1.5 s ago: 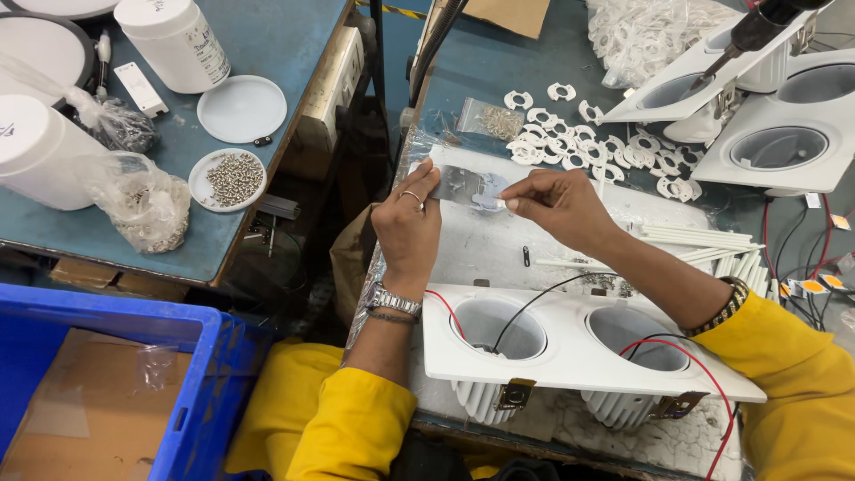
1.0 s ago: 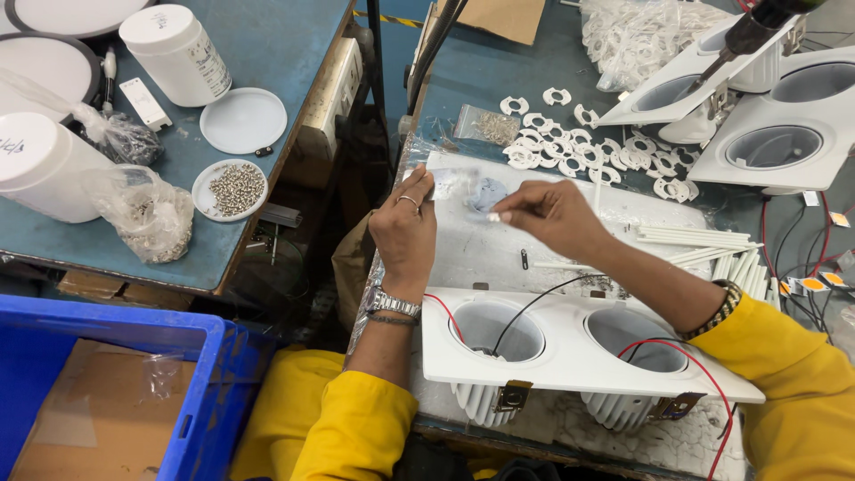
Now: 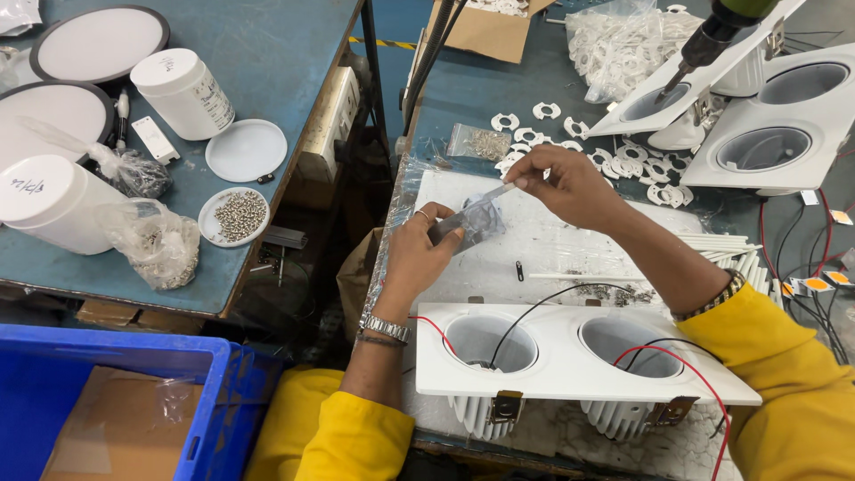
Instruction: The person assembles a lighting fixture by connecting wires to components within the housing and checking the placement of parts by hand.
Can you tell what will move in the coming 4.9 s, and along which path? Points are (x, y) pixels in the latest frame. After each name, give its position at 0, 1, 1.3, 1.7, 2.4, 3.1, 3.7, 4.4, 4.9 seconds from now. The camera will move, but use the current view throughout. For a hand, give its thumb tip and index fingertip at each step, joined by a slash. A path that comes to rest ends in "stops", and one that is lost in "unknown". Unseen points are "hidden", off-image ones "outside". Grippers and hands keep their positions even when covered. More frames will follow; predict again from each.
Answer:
small plastic pouch of grey paste: (468, 226) (471, 235) (469, 232) (467, 226) (470, 225) (471, 243) stops
thin flat paste applicator: (492, 195) (507, 198) (487, 202) (479, 198) (491, 204) (484, 221) (504, 214) (502, 222) (489, 224)
left hand: (459, 234)/(452, 221) (455, 227)/(457, 218) (454, 226)/(454, 221) (450, 219)/(454, 218) (445, 222)/(445, 218) (458, 234)/(464, 226) stops
right hand: (518, 182)/(509, 180) (517, 180)/(506, 180) (503, 188)/(498, 186) (506, 187)/(496, 184) (512, 194)/(504, 192) (488, 208)/(482, 215) (513, 193)/(504, 197) (509, 206)/(499, 211) (495, 209)/(488, 215)

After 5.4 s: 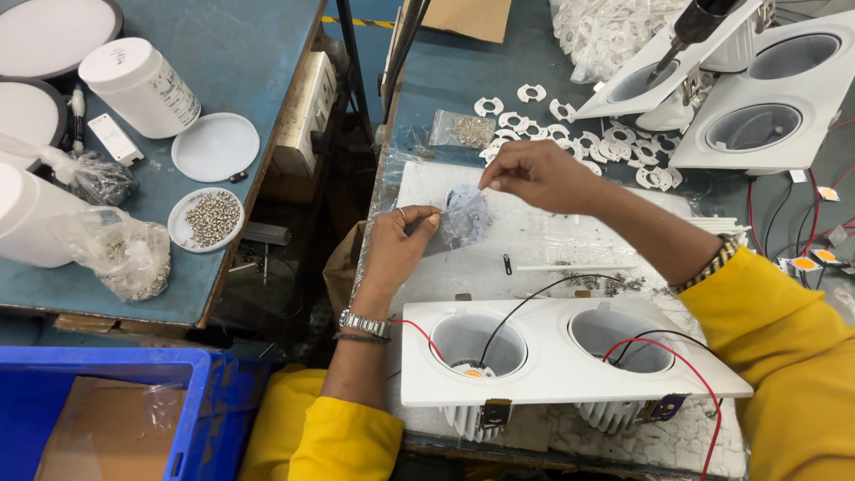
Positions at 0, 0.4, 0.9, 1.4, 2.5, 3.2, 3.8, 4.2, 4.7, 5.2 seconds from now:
small plastic pouch of grey paste: (461, 224) (463, 224) (462, 224) (462, 217) (438, 195) (439, 197) (410, 185) (410, 180) (397, 194) (217, 208)
thin flat paste applicator: (474, 198) (473, 200) (476, 196) (475, 196) (488, 182) (463, 190) (473, 202) (461, 194) hidden hidden
left hand: (437, 218)/(440, 211) (439, 222)/(442, 214) (439, 217)/(441, 212) (434, 212)/(437, 205) (417, 195)/(416, 191) (435, 199)/(425, 211) (412, 187)/(404, 203) (413, 191)/(403, 193) (397, 208)/(390, 202) (220, 204)/(208, 191)
right hand: (492, 188)/(483, 184) (485, 191)/(478, 190) (494, 184)/(488, 182) (491, 187)/(484, 184) (508, 175)/(502, 171) (487, 189)/(476, 183) (501, 188)/(489, 188) (492, 202)/(476, 190) (823, 324)/(814, 322) (737, 380)/(734, 380)

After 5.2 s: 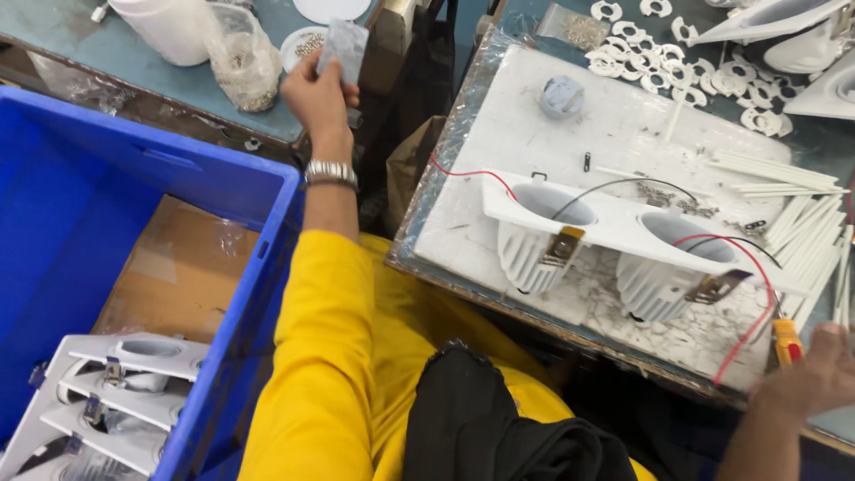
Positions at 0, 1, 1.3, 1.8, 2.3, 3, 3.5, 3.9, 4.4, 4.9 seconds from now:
small plastic pouch of grey paste: (343, 49) (389, 23) (389, 23) (389, 23) hidden hidden hidden hidden hidden hidden
white twin downlight housing with red and black wires: (621, 227) (621, 227) (621, 227) (621, 227) (621, 227) (633, 226) (663, 240) stops
left hand: (334, 63)/(324, 50) (351, 204)/(359, 236) (477, 311)/(459, 328) (623, 413)/(633, 404) (526, 161)/(502, 161) (536, 161)/(526, 121) (737, 475)/(727, 445) (724, 451)/(709, 441) (854, 410)/outside outside

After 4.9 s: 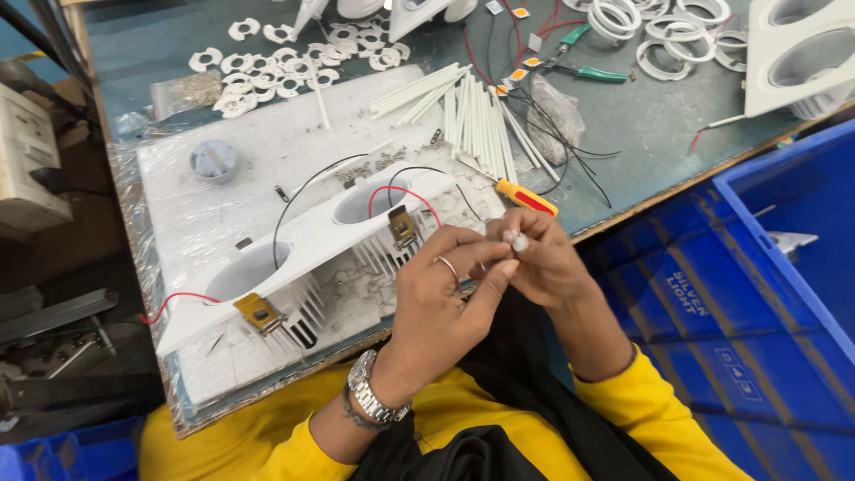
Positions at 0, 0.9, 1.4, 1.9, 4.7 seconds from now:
white twin downlight housing with red and black wires: (310, 240) (310, 240) (318, 233) (337, 245) (343, 256)
left hand: (505, 263)/(503, 246) (393, 316)/(387, 309) (334, 254)/(329, 252) (367, 261)/(363, 256) (347, 278)/(345, 254)
right hand: (520, 240)/(516, 242) (467, 313)/(462, 307) (419, 245)/(421, 242) (434, 223)/(441, 223) (445, 270)/(427, 253)

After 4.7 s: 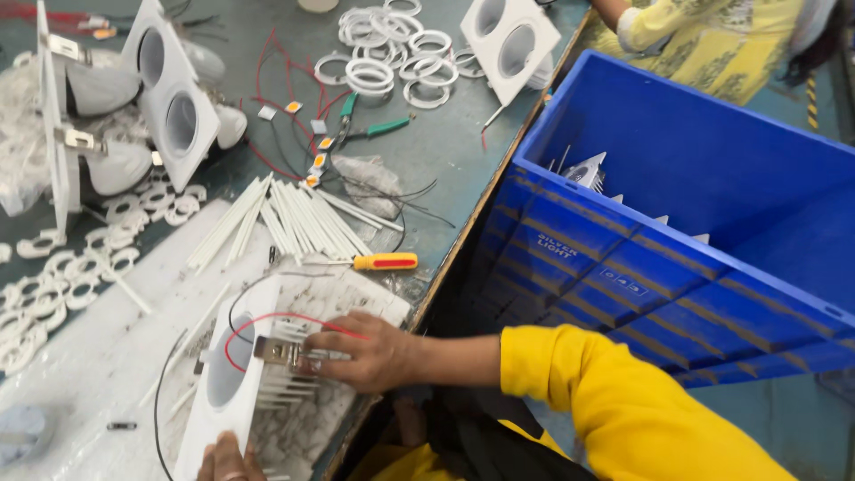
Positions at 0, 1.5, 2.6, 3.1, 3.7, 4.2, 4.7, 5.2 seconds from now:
white twin downlight housing with red and black wires: (214, 421) outside (172, 461) (227, 470) (280, 369) (227, 414) (215, 461) (194, 470)
left hand: (229, 441)/(214, 418) outside outside outside outside outside outside/(142, 469) outside
right hand: (335, 364)/(306, 360) outside/(288, 419) outside/(234, 464) (304, 415)/(278, 404) (339, 378)/(271, 387) (320, 377)/(281, 374) (309, 410)/(293, 434) (279, 470)/outside

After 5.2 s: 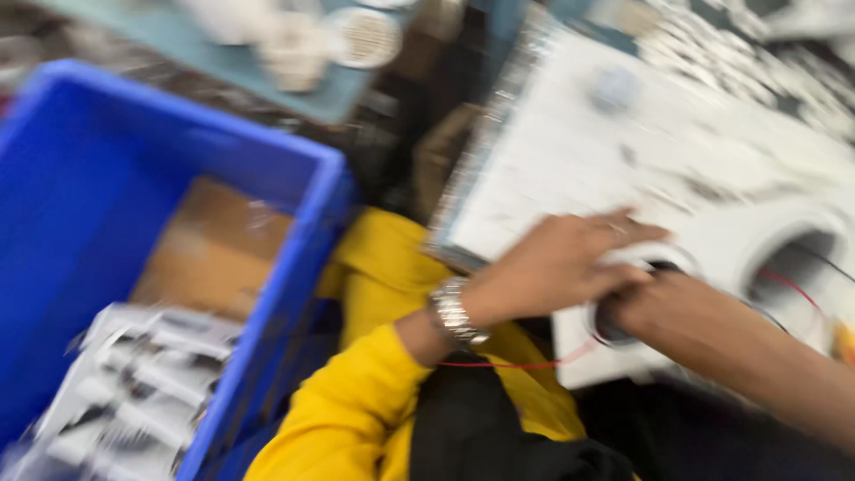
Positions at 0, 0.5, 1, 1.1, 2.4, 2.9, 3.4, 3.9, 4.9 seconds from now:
white twin downlight housing with red and black wires: (715, 281) (707, 254) (702, 262) (700, 256) (694, 193) (674, 178) stops
yellow and red screwdriver: (846, 342) (846, 342) (846, 342) (846, 342) (846, 342) (847, 349) (849, 355) (850, 360) (743, 423)
left hand: (642, 279)/(665, 233) (636, 263)/(663, 219) (632, 261)/(656, 217) (630, 266)/(653, 220) (593, 176)/(599, 147) (637, 334)/(645, 310) (687, 351)/(694, 360) (660, 330)/(683, 338) (685, 311)/(704, 320)
right hand: (632, 322)/(609, 319) (636, 305)/(630, 298) (632, 307)/(620, 297) (665, 305)/(643, 296) (701, 248)/(710, 235) (655, 192)/(661, 185) unknown

